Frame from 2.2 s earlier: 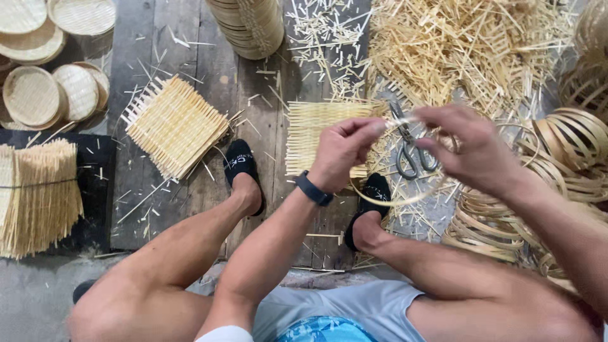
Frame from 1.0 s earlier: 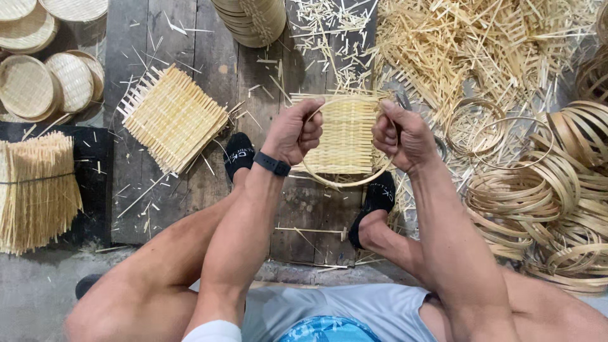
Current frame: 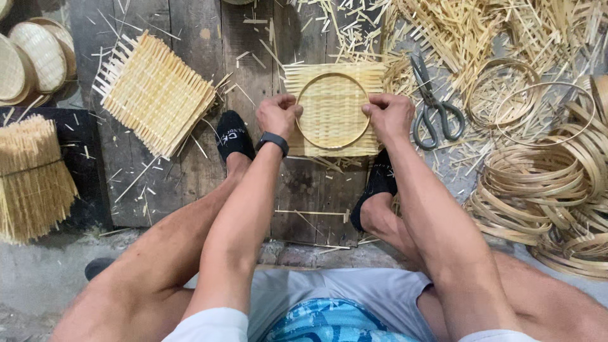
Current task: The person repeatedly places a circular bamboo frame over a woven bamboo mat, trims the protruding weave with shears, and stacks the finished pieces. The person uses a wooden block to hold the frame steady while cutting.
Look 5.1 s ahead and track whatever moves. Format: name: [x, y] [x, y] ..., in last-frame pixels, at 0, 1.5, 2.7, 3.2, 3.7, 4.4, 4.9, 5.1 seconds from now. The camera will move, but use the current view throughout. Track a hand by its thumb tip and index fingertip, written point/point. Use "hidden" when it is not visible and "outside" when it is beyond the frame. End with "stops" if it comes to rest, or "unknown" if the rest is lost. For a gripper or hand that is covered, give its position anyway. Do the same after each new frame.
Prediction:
thin bamboo ring: [333, 111] [338, 110] [332, 111] [332, 111] [332, 111] [332, 111] [346, 107] [343, 117]
woven bamboo mat: [333, 110] [341, 101] [332, 111] [332, 111] [332, 111] [332, 111] [350, 103] [348, 114]
left hand: [298, 107]/[293, 98] [333, 79]/[334, 75] outside outside outside [294, 96]/[286, 98] [282, 92]/[299, 93] [310, 103]/[301, 97]
right hand: [367, 108]/[372, 99] [312, 154]/[317, 115] outside unknown

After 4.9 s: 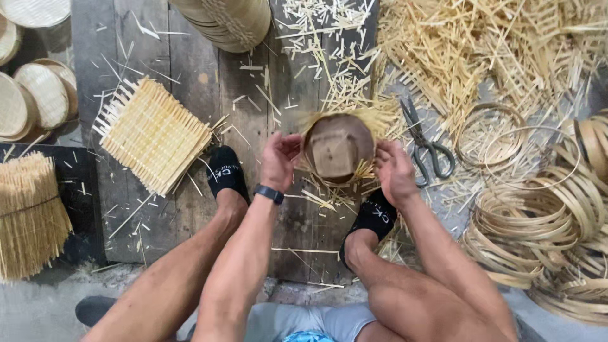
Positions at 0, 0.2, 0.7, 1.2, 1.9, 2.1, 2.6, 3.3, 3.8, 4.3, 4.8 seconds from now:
metal shears: [423, 143] [423, 143] [420, 153] [386, 163] [389, 148] [383, 145] [390, 147] [388, 149] [384, 146] [378, 146] [384, 147]
left hand: [277, 133]/[294, 133] [304, 143]/[295, 136] [347, 163]/[328, 128] [347, 171]/[336, 133] [335, 171]/[345, 133] [340, 174]/[346, 134] [333, 177]/[344, 135] [325, 174]/[339, 136] [347, 173]/[341, 137] [334, 180]/[353, 153] [342, 173]/[334, 127]
right hand: [396, 146]/[379, 143] [387, 156]/[386, 154] [416, 180]/[427, 168] [384, 174]/[410, 170] [399, 158]/[414, 151] [402, 153]/[411, 150] [400, 157]/[414, 152] [403, 157]/[412, 157] [396, 155]/[410, 151] [392, 157]/[409, 149] [406, 158]/[412, 151]

